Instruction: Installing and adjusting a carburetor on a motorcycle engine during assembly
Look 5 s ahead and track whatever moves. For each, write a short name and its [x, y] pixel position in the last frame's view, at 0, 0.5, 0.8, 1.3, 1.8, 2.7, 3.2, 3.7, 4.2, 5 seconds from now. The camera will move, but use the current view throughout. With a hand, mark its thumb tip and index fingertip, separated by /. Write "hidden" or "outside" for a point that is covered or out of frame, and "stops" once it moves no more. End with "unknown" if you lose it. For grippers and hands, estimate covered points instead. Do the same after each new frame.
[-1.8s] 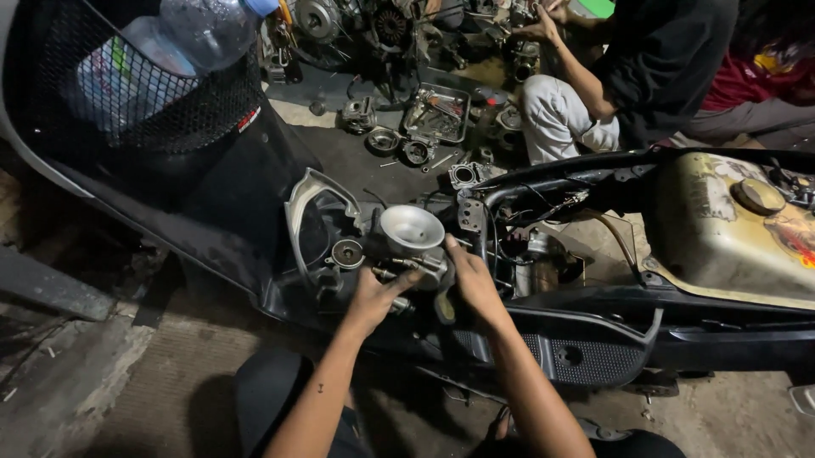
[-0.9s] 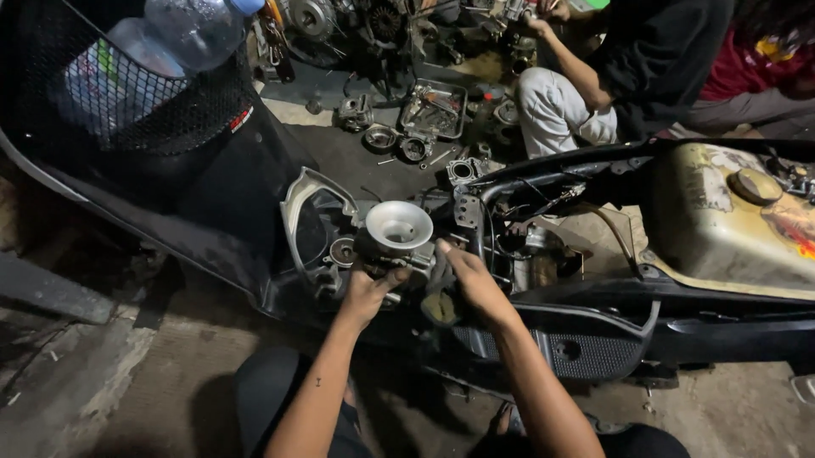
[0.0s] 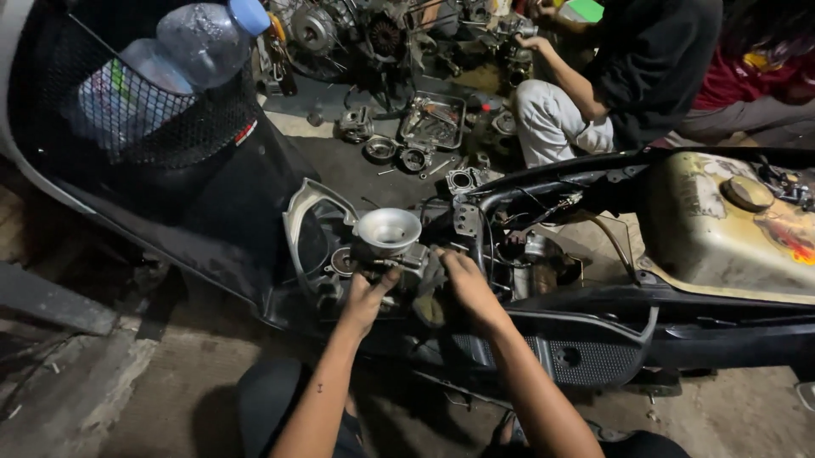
carburetor with silver funnel intake: [388, 252] [392, 252] [398, 255] [394, 255] [393, 252] [397, 255] [393, 255] [389, 255] [405, 261] [398, 258]
left hand: [400, 273]/[387, 249] [402, 274]/[391, 247] [419, 285]/[408, 269] [417, 278]/[399, 255] [408, 276]/[398, 256] [412, 273]/[400, 250] [410, 278]/[404, 262] [412, 281]/[402, 261] [416, 294]/[413, 277] [418, 282]/[403, 258]
right hand: [432, 248]/[428, 255] [441, 251]/[434, 257] [443, 249]/[433, 255] [439, 249]/[432, 248] [441, 247]/[436, 249] [446, 249]/[439, 251] [448, 249]/[437, 265] [444, 246]/[434, 249] [452, 251]/[440, 257] [446, 253]/[441, 252]

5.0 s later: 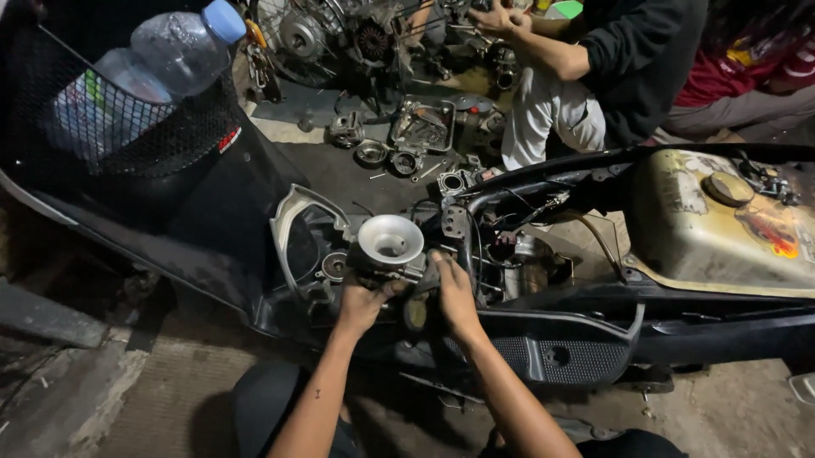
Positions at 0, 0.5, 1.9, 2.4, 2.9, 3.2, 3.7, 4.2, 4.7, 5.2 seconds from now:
carburetor with silver funnel intake: [388, 257] [376, 253] [365, 250] [378, 258] [381, 247] [379, 248] [384, 252] [390, 254] [400, 255] [423, 253]
dark dirty rag: [422, 295] [413, 292] [400, 285] [416, 298] [430, 287] [420, 286] [428, 281] [436, 287] [426, 291] [442, 295]
left hand: [409, 281]/[393, 257] [397, 280]/[382, 261] [382, 264]/[376, 253] [406, 280]/[390, 258] [410, 269]/[391, 254] [411, 269]/[389, 253] [406, 279]/[392, 257] [410, 281]/[396, 260] [425, 275]/[388, 256] [428, 297]/[396, 251]
right hand: [435, 251]/[431, 250] [430, 253]/[423, 249] [415, 255]/[413, 245] [438, 254]/[409, 277] [453, 253]/[439, 251] [442, 244]/[452, 242] [432, 247]/[425, 243] [446, 251]/[434, 253] [429, 244]/[436, 235] [447, 228]/[432, 235]

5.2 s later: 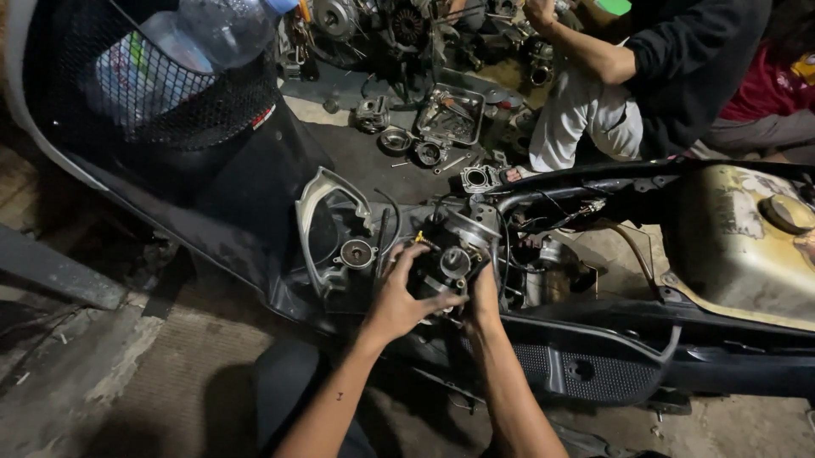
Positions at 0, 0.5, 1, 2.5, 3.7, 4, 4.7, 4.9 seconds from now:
carburetor with silver funnel intake: [456, 254] [442, 254] [417, 247] [425, 260] [428, 261] [431, 262] [426, 259] [424, 257]
dark dirty rag: [470, 299] [465, 283] [468, 257] [456, 253] [474, 252] [477, 256] [466, 253] [469, 251]
left hand: [460, 301]/[430, 250] [458, 294]/[446, 267] [428, 265]/[422, 267] [441, 280]/[433, 279] [442, 276]/[438, 273] [437, 272]/[437, 272] [432, 270]/[427, 271] [429, 269]/[426, 268]
right hand: [484, 231]/[464, 235] [476, 239]/[472, 233] [484, 233]/[489, 230] [449, 257]/[460, 229] [466, 253]/[453, 252] [477, 252]/[461, 255] [448, 249]/[453, 240] [461, 244]/[456, 240]

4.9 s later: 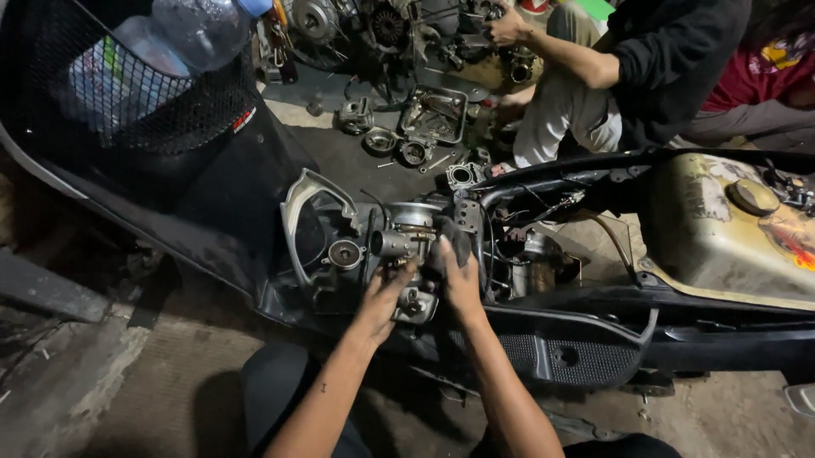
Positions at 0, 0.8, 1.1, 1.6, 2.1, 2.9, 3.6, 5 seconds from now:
left hand: [413, 265]/[410, 265] [420, 263]/[414, 262] [408, 260]/[412, 266] [408, 265]/[412, 271] [406, 259]/[407, 267] [424, 271]/[421, 268] [431, 285]/[420, 270] [432, 289]/[423, 285]
right hand: [443, 240]/[438, 236] [446, 235]/[435, 253] [453, 240]/[448, 237] [450, 242]/[438, 249] [446, 239]/[442, 232] [446, 238]/[440, 243] [450, 238]/[457, 245] [448, 260]/[449, 250]

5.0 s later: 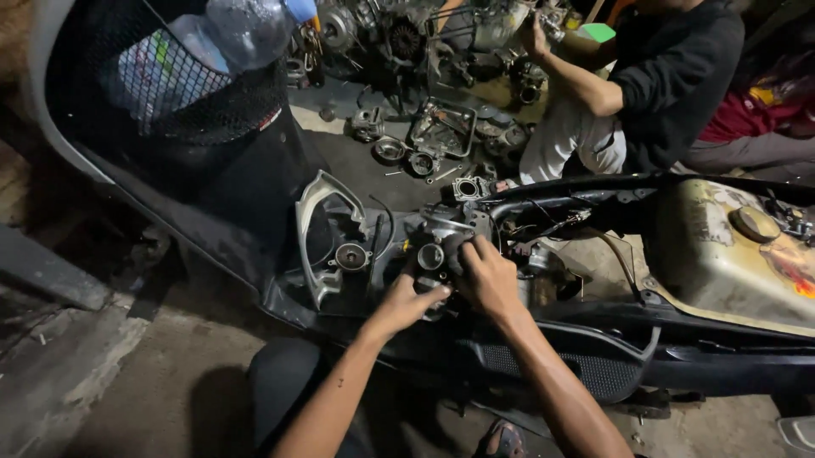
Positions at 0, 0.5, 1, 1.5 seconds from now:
carburetor with silver funnel intake: [436, 254] [432, 245] [423, 239] [425, 238]
left hand: [447, 290]/[437, 286] [442, 277]/[426, 249] [426, 283]/[395, 234] [430, 284]/[399, 236]
right hand: [464, 262]/[466, 253] [464, 250]/[471, 244] [447, 275]/[450, 249] [456, 273]/[457, 259]

